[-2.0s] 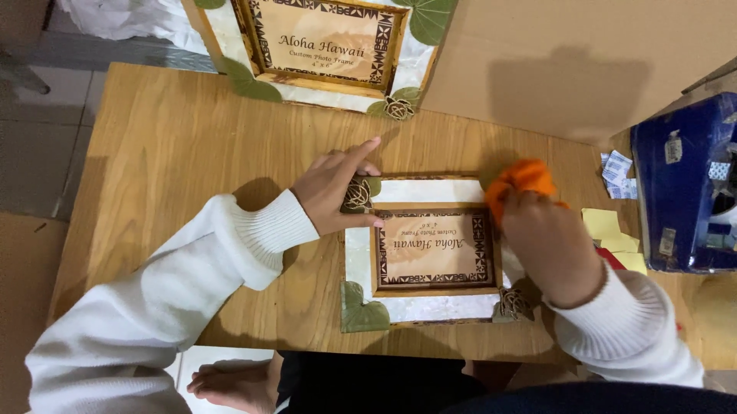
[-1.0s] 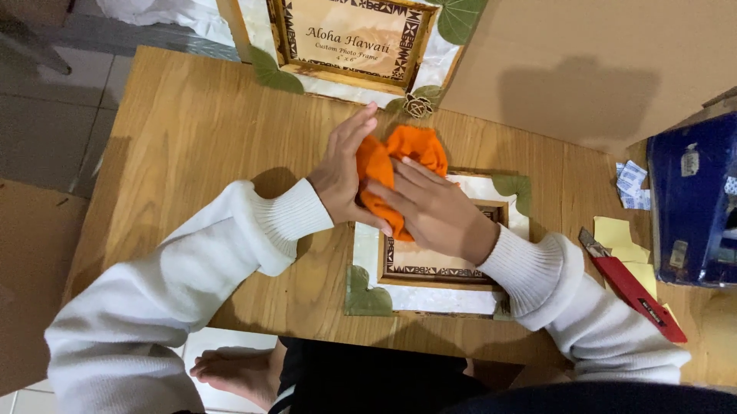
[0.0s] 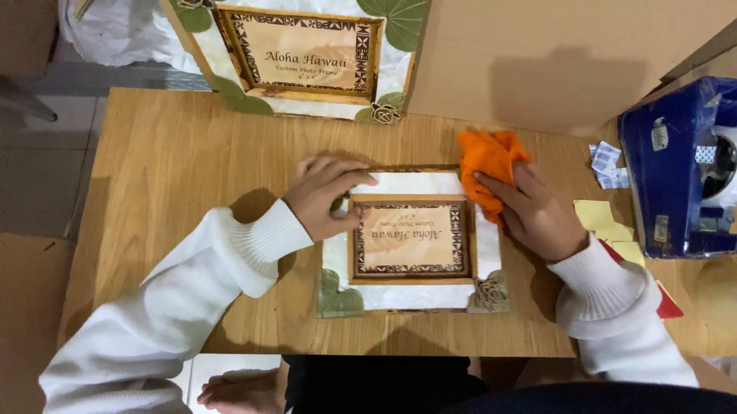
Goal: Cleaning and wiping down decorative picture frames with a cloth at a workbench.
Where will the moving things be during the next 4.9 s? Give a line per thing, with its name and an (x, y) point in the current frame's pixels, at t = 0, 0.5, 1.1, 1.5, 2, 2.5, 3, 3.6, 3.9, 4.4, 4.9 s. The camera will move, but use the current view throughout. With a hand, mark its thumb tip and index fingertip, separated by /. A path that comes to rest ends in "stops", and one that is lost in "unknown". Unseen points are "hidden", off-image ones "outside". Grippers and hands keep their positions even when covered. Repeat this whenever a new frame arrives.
orange cloth: (489, 164) (489, 208) (475, 180) (498, 178) (507, 180) (488, 195) (493, 244) (481, 262) (508, 280) (489, 228) (464, 185)
left hand: (356, 212)/(373, 185) (350, 196)/(359, 174) (356, 197)/(361, 172) stops
right hand: (499, 195)/(480, 176) (504, 231)/(474, 233) (477, 205)/(460, 172) (494, 190)/(484, 166) (511, 199)/(506, 164) (482, 214)/(485, 204) (479, 254)/(478, 243) (486, 284)/(474, 278) (504, 303)/(501, 300) (484, 246)/(475, 235) (470, 208)/(451, 188)

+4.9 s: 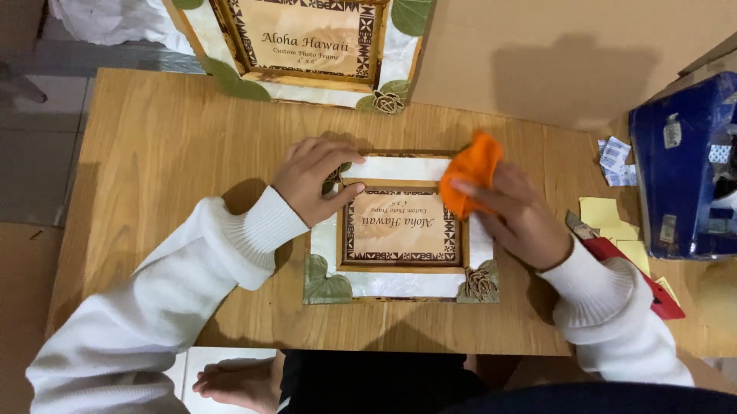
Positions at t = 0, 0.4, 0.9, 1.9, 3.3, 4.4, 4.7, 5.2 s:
orange cloth: (470, 178) (504, 170) (470, 188) (466, 218) (515, 151) (493, 174) (475, 185) (470, 186)
white Aloha Hawaii picture frame with green leaf corners: (403, 225) (402, 226) (402, 225) (400, 229) (449, 242) (422, 269) (412, 286) (406, 317)
left hand: (358, 187)/(361, 162) (358, 187)/(361, 162) (357, 187)/(361, 162) (358, 187)/(363, 163) (364, 305)/(382, 268) (375, 224)/(386, 171) (368, 204)/(369, 146) (381, 227)/(385, 202)
right hand: (475, 203)/(456, 182) (506, 181)/(496, 158) (478, 212)/(458, 205) (476, 257)/(460, 254) (496, 191)/(512, 161) (464, 213)/(487, 170) (450, 228)/(464, 187) (468, 205)/(474, 185)

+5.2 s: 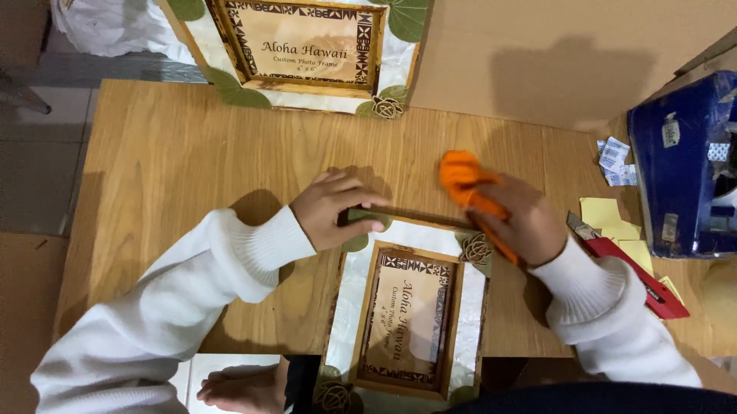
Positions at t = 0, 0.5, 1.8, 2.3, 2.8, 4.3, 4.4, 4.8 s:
orange cloth: (470, 187) (528, 176) (511, 170) (475, 162) (469, 233) (443, 204) (464, 189) (547, 215)
white Aloha Hawaii picture frame with green leaf corners: (408, 319) (398, 272) (400, 271) (396, 243) (392, 245) (388, 242) (391, 238) (393, 231)
left hand: (382, 230)/(386, 205) (369, 215)/(374, 176) (367, 206)/(365, 169) (357, 182)/(355, 150) (360, 185)/(357, 156) (355, 181)/(350, 151) (354, 178)/(346, 149) (350, 174)/(344, 154)
right hand: (468, 206)/(473, 187) (538, 184)/(543, 150) (527, 183)/(517, 160) (483, 200)/(467, 174) (487, 240)/(450, 255) (472, 246)/(449, 219) (493, 224)/(477, 204) (571, 194)/(560, 198)

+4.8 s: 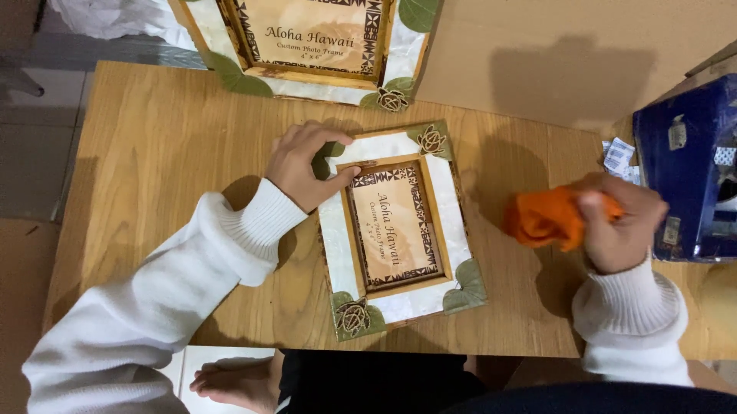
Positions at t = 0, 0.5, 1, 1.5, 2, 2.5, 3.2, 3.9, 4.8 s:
orange cloth: (553, 216) (489, 203) (456, 221) (490, 313) (488, 300) (472, 295) (477, 309) (505, 282) (476, 210)
white Aloha Hawaii picture frame with green leaf corners: (396, 228) (397, 228) (399, 228) (396, 232) (398, 229) (399, 229) (398, 229) (398, 228) (424, 248)
left hand: (354, 169)/(349, 148) (355, 168)/(349, 143) (354, 169)/(349, 143) (359, 173)/(355, 151) (359, 172)/(354, 150) (358, 172)/(353, 150) (355, 171)/(353, 145) (357, 170)/(353, 144) (373, 210)/(381, 173)
right hand: (579, 196)/(566, 199) (500, 217)/(494, 182) (462, 231)/(447, 212) (492, 312)/(467, 312) (493, 300)/(472, 296) (468, 291)/(454, 288) (472, 306)/(458, 314) (507, 288)/(493, 278) (482, 210)/(466, 189)

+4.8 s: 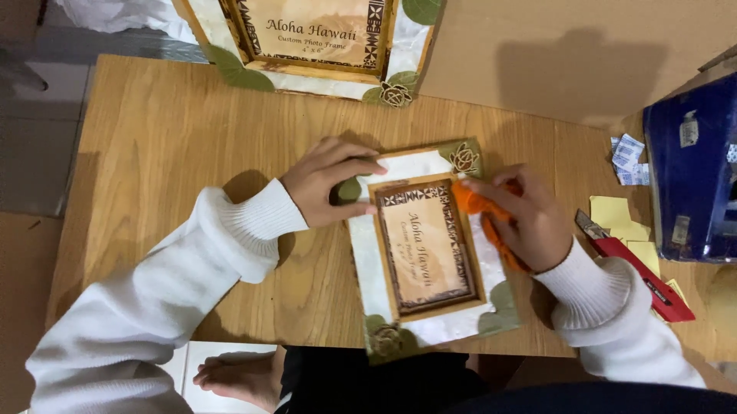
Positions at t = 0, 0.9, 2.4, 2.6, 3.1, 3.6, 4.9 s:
orange cloth: (481, 207) (509, 194) (461, 232) (473, 240) (442, 226) (383, 219) (430, 245)
white Aloha Hawaii picture frame with green leaf corners: (428, 246) (445, 245) (419, 236) (425, 240) (421, 242) (416, 244) (426, 242)
left hand: (377, 207)/(385, 169) (378, 225)/(390, 177) (407, 318)/(380, 265) (402, 331)/(381, 260) (376, 209)/(380, 156) (366, 197)/(389, 170) (369, 195)/(391, 180)
right hand: (488, 208)/(472, 186) (516, 180)/(497, 159) (463, 237)/(463, 225) (468, 244)/(472, 233) (447, 224)/(440, 211) (382, 210)/(374, 207) (440, 228)/(425, 230)

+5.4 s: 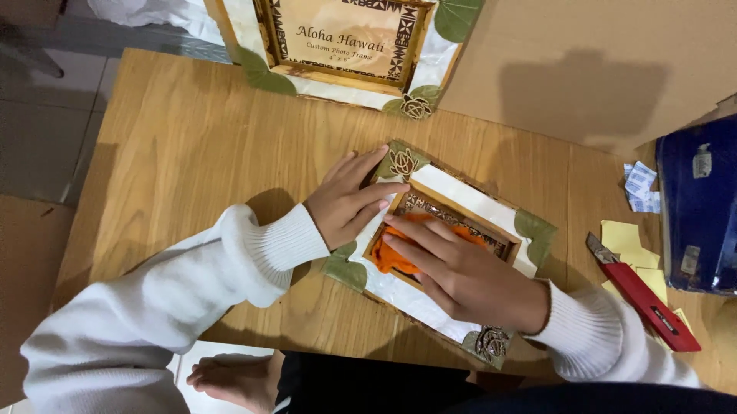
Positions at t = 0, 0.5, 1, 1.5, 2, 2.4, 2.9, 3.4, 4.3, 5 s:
orange cloth: (405, 244) (453, 277) (403, 224) (449, 251) (414, 220) (398, 222) (410, 267) (443, 264) (476, 272) (395, 241)
left hand: (386, 201)/(409, 186) (384, 201)/(408, 187) (381, 198)/(406, 183) (382, 198)/(407, 184) (384, 201)/(397, 195) (382, 198)/(399, 170) (385, 197)/(400, 170) (383, 197)/(400, 170) (378, 195)/(406, 177) (371, 196)/(401, 175)
right hand: (423, 270)/(384, 241) (482, 291)/(448, 296) (441, 249)/(399, 233) (493, 280)/(460, 265) (431, 238)/(411, 210) (418, 241)/(392, 224) (443, 280)/(410, 285) (478, 282)/(463, 281) (515, 282)/(485, 265) (406, 263)/(400, 229)

